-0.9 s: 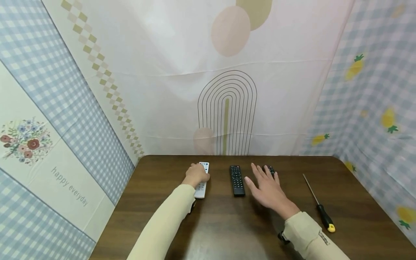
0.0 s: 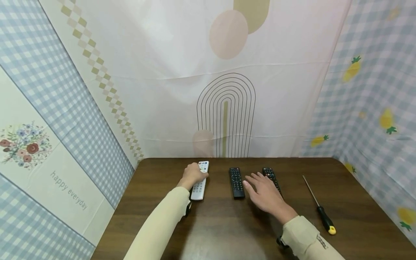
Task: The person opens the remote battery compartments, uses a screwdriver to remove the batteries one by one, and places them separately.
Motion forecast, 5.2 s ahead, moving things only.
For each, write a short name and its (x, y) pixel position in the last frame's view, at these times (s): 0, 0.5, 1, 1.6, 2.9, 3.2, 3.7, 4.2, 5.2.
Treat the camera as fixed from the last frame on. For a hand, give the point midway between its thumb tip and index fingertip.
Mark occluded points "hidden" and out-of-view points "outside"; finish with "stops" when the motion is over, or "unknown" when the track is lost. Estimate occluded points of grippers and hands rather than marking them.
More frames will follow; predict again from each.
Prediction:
white remote control: (200, 181) (207, 180) (208, 185) (207, 184) (207, 181) (207, 179) (207, 180) (208, 179) (219, 180)
white battery cover: hidden hidden hidden hidden (213, 193) (215, 190) (216, 190) (217, 188) (228, 187)
left hand: (205, 173) (211, 173) (212, 175) (210, 173) (208, 175) (209, 173) (208, 171) (209, 170) (221, 172)
right hand: (246, 179) (247, 180) (250, 180) (250, 181) (253, 186) (252, 186) (249, 187) (244, 187) (227, 185)

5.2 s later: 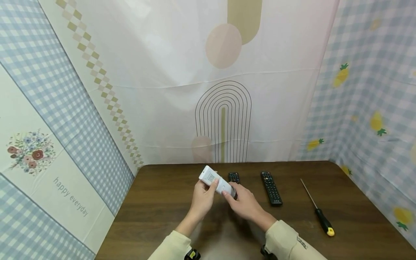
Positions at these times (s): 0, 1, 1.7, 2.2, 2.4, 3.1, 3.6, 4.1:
left hand: (219, 176) (221, 182) (225, 184) (225, 184) (226, 185) (227, 184) (223, 182) (215, 179)

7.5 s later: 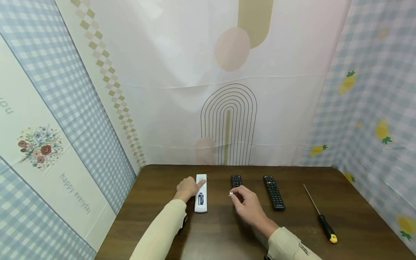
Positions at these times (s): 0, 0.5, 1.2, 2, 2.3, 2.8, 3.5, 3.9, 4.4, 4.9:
white battery cover: (231, 194) (231, 195) (219, 210) (215, 207) stops
left hand: (202, 185) (202, 185) (196, 183) (204, 187) (204, 188) (202, 189) (203, 188) (207, 189) (217, 190) (237, 187)
right hand: (231, 194) (231, 196) (221, 214) (219, 213) (219, 213) (218, 213) (237, 207) (248, 206) (253, 206) (255, 205)

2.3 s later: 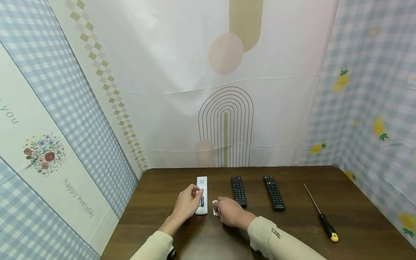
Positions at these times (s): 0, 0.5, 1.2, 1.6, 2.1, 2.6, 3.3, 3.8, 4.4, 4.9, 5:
short black remote control: (239, 191) (239, 191) (239, 191) (239, 191) (239, 191) (239, 191) (238, 188) (232, 185) (225, 188) stops
left hand: (204, 190) (202, 190) (203, 190) (207, 190) (216, 191) (237, 188) (243, 190) (236, 185) (227, 185) stops
right hand: (219, 214) (219, 215) (237, 207) (248, 206) (253, 206) (255, 205) (255, 205) (257, 202) stops

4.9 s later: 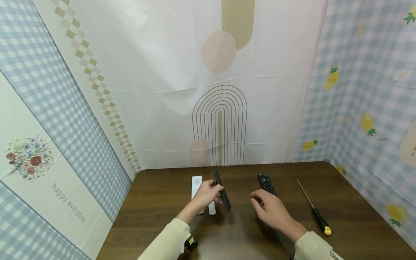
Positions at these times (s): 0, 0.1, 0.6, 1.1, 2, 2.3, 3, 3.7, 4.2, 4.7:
short black remote control: (222, 190) (222, 190) (221, 191) (221, 190) (227, 188) (228, 187) (231, 189) stops
black battery cover: hidden hidden (226, 202) (227, 201) (234, 198) (234, 197) hidden hidden hidden hidden
left hand: (224, 186) (225, 185) (224, 184) (223, 182) (231, 184) (232, 183) (236, 188) (240, 190) (242, 190) (239, 188)
right hand: (252, 199) (252, 199) (251, 200) (250, 201) (235, 193) (234, 191) (236, 192) (237, 192) (239, 191) (241, 190)

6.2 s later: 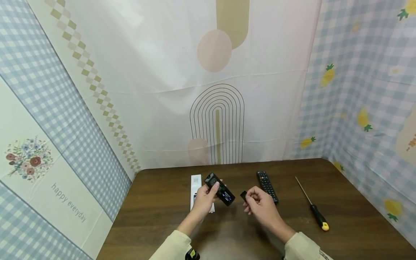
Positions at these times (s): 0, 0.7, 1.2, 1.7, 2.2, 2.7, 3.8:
short black remote control: (220, 189) (224, 191) (234, 193) (232, 197) (234, 193) stops
left hand: (222, 182) (228, 188) (235, 190) (234, 189) (236, 183) (235, 184) (232, 184)

